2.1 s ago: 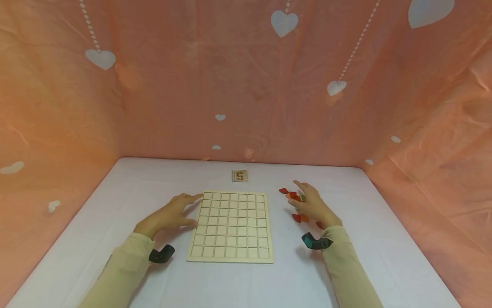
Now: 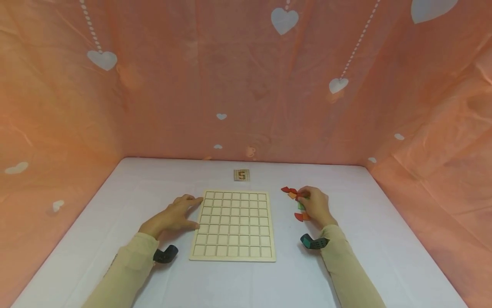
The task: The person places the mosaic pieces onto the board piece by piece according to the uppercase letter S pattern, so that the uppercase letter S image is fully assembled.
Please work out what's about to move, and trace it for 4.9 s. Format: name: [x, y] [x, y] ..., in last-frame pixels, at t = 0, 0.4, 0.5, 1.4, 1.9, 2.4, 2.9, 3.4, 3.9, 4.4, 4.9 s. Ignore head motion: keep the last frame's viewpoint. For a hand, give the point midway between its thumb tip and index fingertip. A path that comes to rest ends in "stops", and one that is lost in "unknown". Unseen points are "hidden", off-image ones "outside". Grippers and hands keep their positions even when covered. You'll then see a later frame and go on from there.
red quarter-circle mosaic piece: [301, 194] [298, 187] [297, 186] [275, 187] [263, 188] [251, 193] [245, 201] [244, 203] stops
right hand: [295, 195] [294, 187] [292, 185] [273, 185] [260, 187] [249, 192] [242, 200] [240, 202] [241, 204] stops

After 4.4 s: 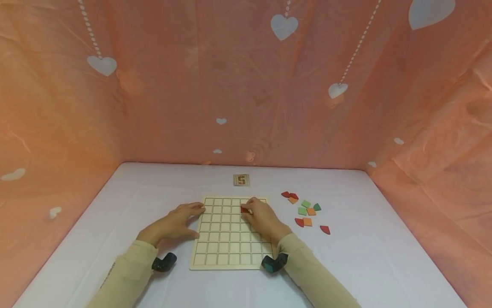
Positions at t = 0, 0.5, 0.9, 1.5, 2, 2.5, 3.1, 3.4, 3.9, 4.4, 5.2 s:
orange square mosaic piece: [311, 211] [311, 211] [311, 211] [311, 211] [311, 211] [311, 211] [311, 211] [310, 208] [305, 202] [295, 200] [275, 208]
right hand: [238, 210] [239, 210] [251, 203] [274, 196] [293, 199] [309, 211] [310, 213] [308, 211] [303, 205] [292, 203] [274, 209]

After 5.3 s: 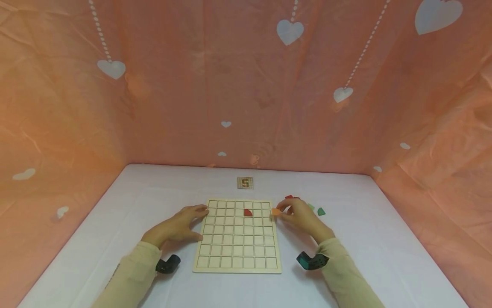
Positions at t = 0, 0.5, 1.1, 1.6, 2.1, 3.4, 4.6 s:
orange square mosaic piece: [276, 212] [266, 213] [253, 213] [246, 211] [241, 212] stops
right hand: [275, 214] [265, 216] [252, 214] [243, 212] [238, 212] [236, 214] [245, 214]

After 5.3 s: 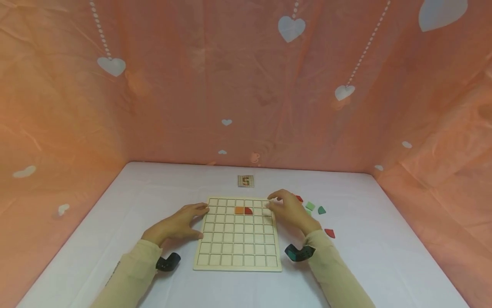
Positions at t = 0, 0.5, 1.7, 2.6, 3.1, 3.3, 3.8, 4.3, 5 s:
red quarter-circle mosaic piece: [299, 198] [299, 198] [299, 198] [298, 197] [299, 195] [298, 193] [294, 188] [285, 197] [278, 199]
right hand: [264, 202] [280, 195] [295, 196] [295, 199] [295, 197] [293, 195] [288, 190] [282, 196] [275, 198]

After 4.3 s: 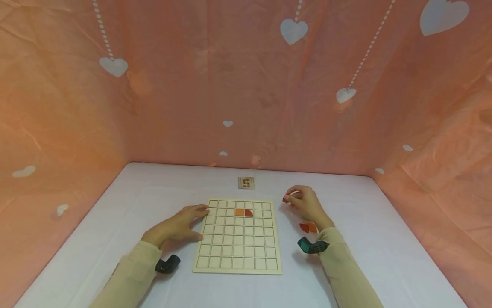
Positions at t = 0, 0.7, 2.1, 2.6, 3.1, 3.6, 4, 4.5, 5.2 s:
red quarter-circle mosaic piece: [286, 199] [279, 201] [253, 203] [241, 206] [233, 206] [230, 209] stops
right hand: [282, 198] [275, 200] [250, 202] [237, 204] [230, 204] [226, 209] [225, 211] stops

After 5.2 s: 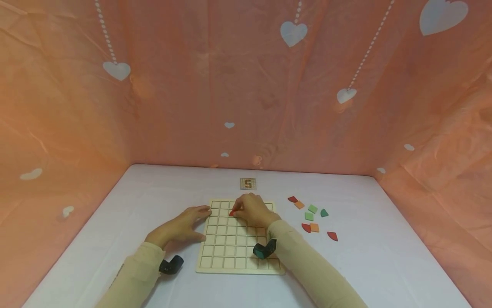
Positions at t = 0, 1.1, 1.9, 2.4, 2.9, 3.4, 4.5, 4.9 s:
right hand: [229, 213] [229, 214] [226, 213] [232, 206] [239, 206] [251, 210] [284, 200] [297, 198]

